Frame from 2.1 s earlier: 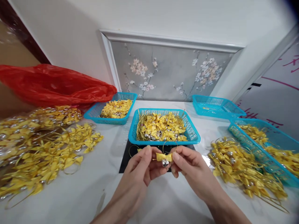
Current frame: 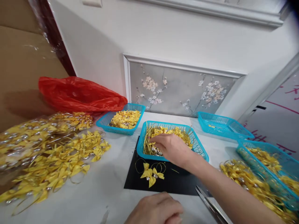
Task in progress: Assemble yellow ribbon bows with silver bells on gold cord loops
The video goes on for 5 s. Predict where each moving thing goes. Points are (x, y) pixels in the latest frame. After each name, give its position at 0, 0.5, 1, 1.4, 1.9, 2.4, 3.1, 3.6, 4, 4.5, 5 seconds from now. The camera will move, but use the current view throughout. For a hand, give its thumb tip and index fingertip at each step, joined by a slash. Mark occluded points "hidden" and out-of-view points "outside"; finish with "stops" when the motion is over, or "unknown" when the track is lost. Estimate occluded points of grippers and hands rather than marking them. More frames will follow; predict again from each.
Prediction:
yellow ribbon bow with silver bell: hidden (167, 144) (168, 187) (158, 174) (164, 174) (166, 180) (165, 179) (167, 180) (171, 183) stops
right hand: (154, 146)/(147, 146) (164, 138)/(166, 141) (172, 169)/(174, 175) (176, 171)/(175, 170) (173, 170)/(176, 184) (173, 169)/(177, 183) (172, 172)/(174, 184) (174, 173)/(170, 172) (173, 170)/(175, 182) (173, 167)/(175, 179) (176, 167)/(175, 172)

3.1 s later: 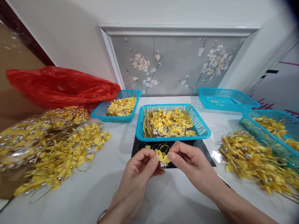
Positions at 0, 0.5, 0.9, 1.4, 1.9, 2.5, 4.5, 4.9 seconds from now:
yellow ribbon bow with silver bell: (163, 159) (164, 159) (169, 161) (168, 160) (169, 160) (174, 162) hidden hidden
left hand: (160, 154)/(159, 162) (161, 162)/(162, 167) (163, 165)/(167, 173) (165, 159)/(164, 163) (144, 149)/(146, 154) (142, 149)/(145, 153) (162, 158)/(158, 155) (154, 156)/(153, 154)
right hand: (168, 152)/(171, 162) (170, 153)/(166, 152) (169, 149)/(172, 160) (168, 147)/(171, 157) (173, 146)/(173, 151) (181, 159)/(178, 165) (276, 141)/(271, 140) (174, 122)/(170, 127)

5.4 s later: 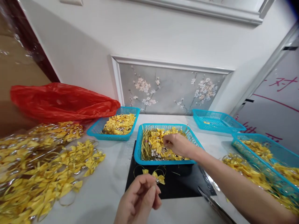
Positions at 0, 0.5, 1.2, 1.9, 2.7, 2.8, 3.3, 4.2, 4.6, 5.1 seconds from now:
yellow ribbon bow with silver bell: hidden (173, 150) (176, 191) (188, 184) hidden hidden hidden hidden hidden hidden
right hand: (162, 145)/(163, 143) (171, 143)/(174, 146) (179, 176)/(183, 182) (188, 175)/(185, 179) (247, 161)/(242, 158) (243, 156)/(238, 153) (188, 148)/(186, 148) (174, 151)/(175, 147) (181, 147)/(180, 144) (158, 152)/(158, 147)

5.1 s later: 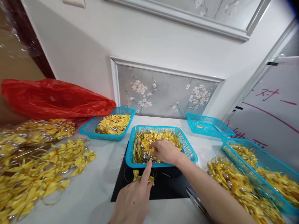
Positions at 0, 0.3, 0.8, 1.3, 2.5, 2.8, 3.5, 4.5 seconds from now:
yellow ribbon bow with silver bell: hidden hidden hidden (161, 164) (160, 185) (163, 188) (204, 155) hidden
left hand: (145, 182)/(150, 163) (146, 183)/(151, 163) (144, 185)/(150, 164) (150, 172)/(154, 170) (160, 175)/(155, 184) (148, 167)/(158, 185) (154, 169)/(157, 181) (152, 178)/(155, 177)
right hand: (150, 154)/(150, 149) (157, 147)/(156, 143) (144, 145)/(144, 140) (168, 165)/(168, 173) (168, 176)/(168, 188) (167, 173)/(175, 196) (210, 156)/(209, 163) (147, 137)/(147, 132)

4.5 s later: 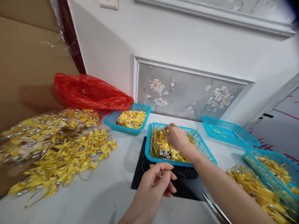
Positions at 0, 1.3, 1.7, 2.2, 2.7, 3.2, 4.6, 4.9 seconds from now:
yellow ribbon bow with silver bell: (167, 132) (176, 171) (181, 170) (179, 167) hidden hidden hidden hidden
yellow ribbon bow with silver bell: hidden hidden hidden hidden hidden hidden (170, 144) (169, 158)
left hand: (173, 169)/(174, 169) (178, 174)/(177, 167) (181, 176)/(178, 162) (175, 170)/(174, 164) (172, 167)/(163, 154) (169, 167)/(161, 153) (170, 169)/(162, 154) (168, 163)/(164, 157)
right hand: (163, 132)/(163, 128) (185, 163)/(180, 161) (187, 163)/(185, 174) (190, 163)/(190, 178) (257, 171)/(259, 178) (166, 141)/(165, 139) (172, 142)/(175, 148) (174, 156)/(179, 166)

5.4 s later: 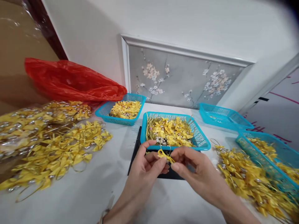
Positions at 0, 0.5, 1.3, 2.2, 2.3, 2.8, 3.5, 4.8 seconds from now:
yellow ribbon bow with silver bell: (165, 157) (173, 161) (177, 160) hidden hidden hidden hidden hidden
yellow ribbon bow with silver bell: hidden hidden hidden hidden hidden (177, 127) (166, 159) (168, 163)
left hand: (166, 155)/(157, 144) (169, 156)/(171, 169) (169, 151)/(170, 160) (164, 155)/(166, 158) (165, 156)/(166, 159) (167, 157)/(168, 163) (163, 152)/(165, 152) (175, 170)/(170, 145)
right hand: (173, 160)/(172, 162) (177, 149)/(181, 167) (181, 143)/(185, 162) (173, 129)/(172, 125) (170, 127)/(170, 122) (175, 124)/(176, 125) (176, 160)/(175, 167) (176, 157)/(178, 164)

